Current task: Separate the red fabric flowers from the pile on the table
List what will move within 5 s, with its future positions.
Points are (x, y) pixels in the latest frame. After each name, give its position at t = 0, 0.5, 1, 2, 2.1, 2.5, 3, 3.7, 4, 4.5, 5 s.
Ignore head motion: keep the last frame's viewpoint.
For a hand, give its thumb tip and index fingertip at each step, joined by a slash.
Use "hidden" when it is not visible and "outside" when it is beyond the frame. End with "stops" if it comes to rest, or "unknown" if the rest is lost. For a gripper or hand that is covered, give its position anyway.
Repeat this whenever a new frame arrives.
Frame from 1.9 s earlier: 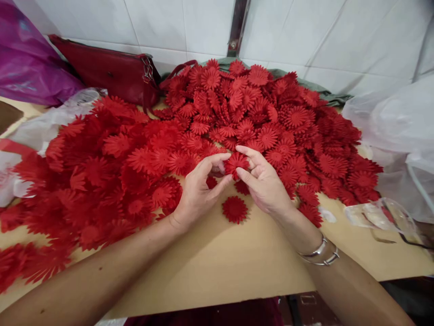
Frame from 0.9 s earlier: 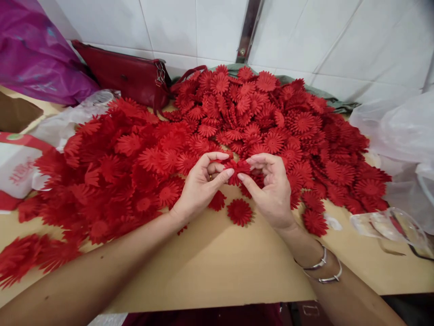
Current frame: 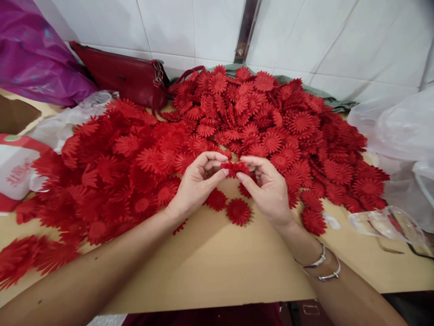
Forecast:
red fabric flower stack: (235, 168) (231, 162) (234, 167) (217, 146) (217, 146) (217, 147) (217, 147) (217, 148) (216, 146) (219, 143) (215, 141)
red fabric flower: hidden hidden hidden (256, 156) (254, 159) (251, 163) (248, 166) (254, 168) (257, 167) hidden hidden
left hand: (234, 170)/(225, 162) (231, 166)/(222, 157) (237, 173)/(228, 162) (213, 154)/(202, 141) (213, 155)/(202, 141) (214, 156)/(203, 143) (212, 157)/(203, 143) (213, 157)/(204, 143) (212, 156)/(202, 143) (217, 157)/(204, 142) (214, 153)/(200, 140)
right hand: (239, 174)/(241, 158) (249, 176)/(236, 167) (240, 175)/(237, 176) (270, 156)/(262, 152) (256, 161)/(260, 154) (250, 166)/(257, 157) (247, 167)/(251, 148) (252, 162)/(253, 171) (255, 163)/(258, 179) (228, 185)/(236, 180) (228, 183)/(228, 177)

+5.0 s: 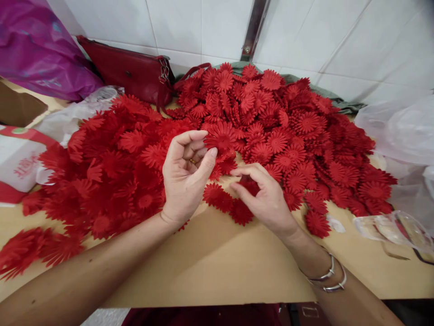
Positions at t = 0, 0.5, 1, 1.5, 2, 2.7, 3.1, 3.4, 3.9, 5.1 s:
red fabric flower stack: (221, 139) (234, 149) (274, 204) (251, 185) (225, 158) (235, 168) (238, 168) (241, 169) (229, 157) (239, 168)
red fabric flower: hidden hidden hidden hidden hidden hidden hidden hidden (253, 165) (222, 205)
left hand: (220, 151)/(207, 137) (232, 163)/(219, 148) (258, 210)/(262, 198) (243, 187)/(241, 176) (220, 163)/(213, 152) (238, 173)/(229, 160) (243, 181)/(229, 165) (240, 175)/(231, 167) (227, 164)/(218, 154) (242, 179)/(233, 164)
right hand: (232, 182)/(232, 176) (234, 183)/(225, 174) (232, 203)/(233, 205) (260, 164)/(257, 153) (239, 183)/(231, 180) (240, 177)/(241, 170) (247, 172)/(244, 173) (256, 165)/(253, 169) (264, 161)/(255, 158) (247, 173)/(243, 175)

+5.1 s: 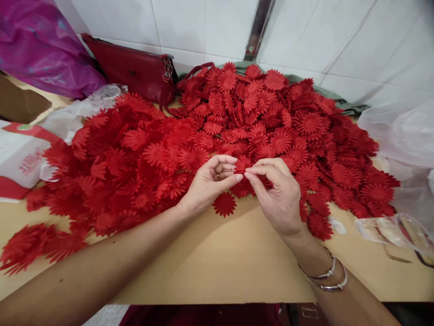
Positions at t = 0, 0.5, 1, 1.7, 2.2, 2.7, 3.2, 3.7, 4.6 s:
red fabric flower stack: (242, 168) (241, 166) (233, 160) (231, 161) (239, 169) (234, 161) (206, 138) (220, 152) (236, 170)
red fabric flower: hidden (259, 165) (265, 156) (254, 170) (262, 168) (254, 170) (250, 171) hidden hidden
left hand: (245, 179)/(236, 163) (239, 171)/(232, 161) (232, 164)/(224, 154) (229, 163)/(230, 162) (235, 164)/(232, 169) (235, 165)/(233, 169) (222, 158)/(221, 134) unknown
right hand: (250, 173)/(245, 175) (264, 161)/(265, 167) (272, 155)/(269, 155) (245, 175)/(253, 166) (254, 167)/(262, 165) (246, 174)/(249, 165) (249, 170)/(254, 165) (232, 191)/(231, 185) (253, 190)/(246, 185)

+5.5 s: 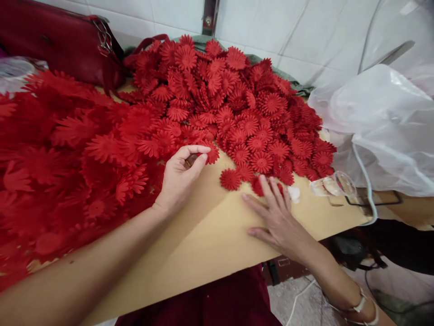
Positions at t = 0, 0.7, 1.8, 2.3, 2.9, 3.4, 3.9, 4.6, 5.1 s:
red fabric flower stack: (210, 154) (204, 148) (214, 149) (208, 145) (218, 154) (212, 150) stops
red fabric flower: hidden hidden hidden (238, 132) (248, 128) hidden hidden hidden hidden
red fabric flower: hidden hidden hidden hidden hidden hidden hidden (237, 135) (234, 144)
left hand: (208, 155)/(209, 150) (202, 153)/(203, 149) (218, 161)/(205, 144) (206, 154)/(193, 139) (215, 164)/(218, 163) (210, 155)/(211, 149) (219, 160)/(207, 144) (206, 153)/(200, 141) (207, 151)/(209, 144)
right hand: (246, 228)/(243, 194) (213, 164)/(211, 153) (223, 150)/(221, 155) (252, 126)/(242, 130) (249, 135)/(244, 118) (217, 155)/(218, 148) (222, 152)/(221, 158) (247, 128)/(242, 133) (228, 142)/(231, 137)

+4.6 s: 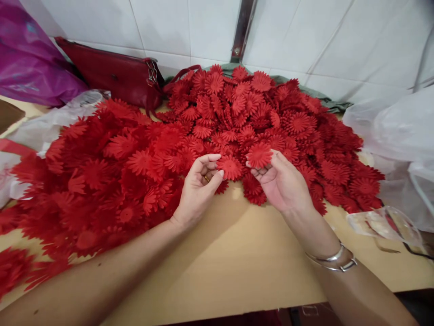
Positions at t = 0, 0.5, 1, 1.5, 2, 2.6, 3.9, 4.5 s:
red fabric flower stack: (229, 167) (232, 169) (236, 175) (231, 169) (232, 169) (256, 192) (227, 168) (245, 226)
red fabric flower: (259, 156) (255, 165) (246, 171) (276, 163) hidden hidden hidden hidden
red fabric flower: hidden hidden hidden hidden hidden hidden (258, 158) (210, 157)
left hand: (226, 172)/(221, 160) (227, 171)/(229, 163) (235, 178)/(234, 175) (229, 171)/(227, 176) (235, 176)/(233, 178) (253, 208)/(261, 209) (228, 174)/(221, 172) (248, 231)/(243, 229)
right hand: (270, 150)/(265, 154) (249, 163)/(252, 158) (238, 173)/(239, 178) (283, 147)/(276, 160) (245, 170)/(245, 164) (255, 173)/(248, 159) (261, 157)/(270, 152) (226, 166)/(224, 149)

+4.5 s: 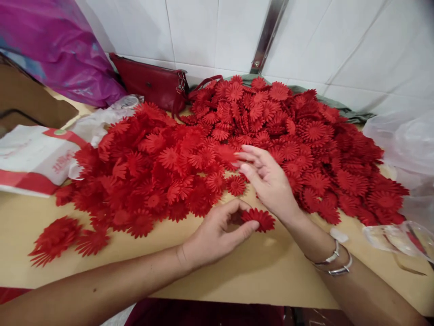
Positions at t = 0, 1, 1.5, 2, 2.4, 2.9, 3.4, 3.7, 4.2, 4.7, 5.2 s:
red fabric flower stack: (258, 219) (228, 181) (228, 183) (231, 182) (225, 175) (225, 177) (227, 181) (230, 183) (219, 182) (220, 181) (235, 185)
red fabric flower: hidden hidden hidden hidden (252, 163) (256, 167) (254, 170) (242, 179) (255, 167) (259, 169) (253, 174)
left hand: (261, 223)/(256, 223) (233, 191)/(228, 187) (233, 190)/(230, 186) (230, 187)/(226, 187) (224, 182)/(220, 182) (222, 181)/(220, 182) (216, 174)/(219, 169) (231, 185)/(231, 185) (222, 179)/(222, 181) (223, 178)/(223, 182) (237, 190)/(227, 198)
right hand: (242, 165)/(242, 150) (236, 182)/(233, 185) (234, 184)/(234, 187) (240, 177)/(240, 183) (265, 156)/(257, 164) (253, 165)/(257, 165) (250, 166)/(255, 175) (235, 181)/(244, 187) (253, 164)/(249, 167) (255, 164)/(252, 173) (244, 173)/(244, 175)

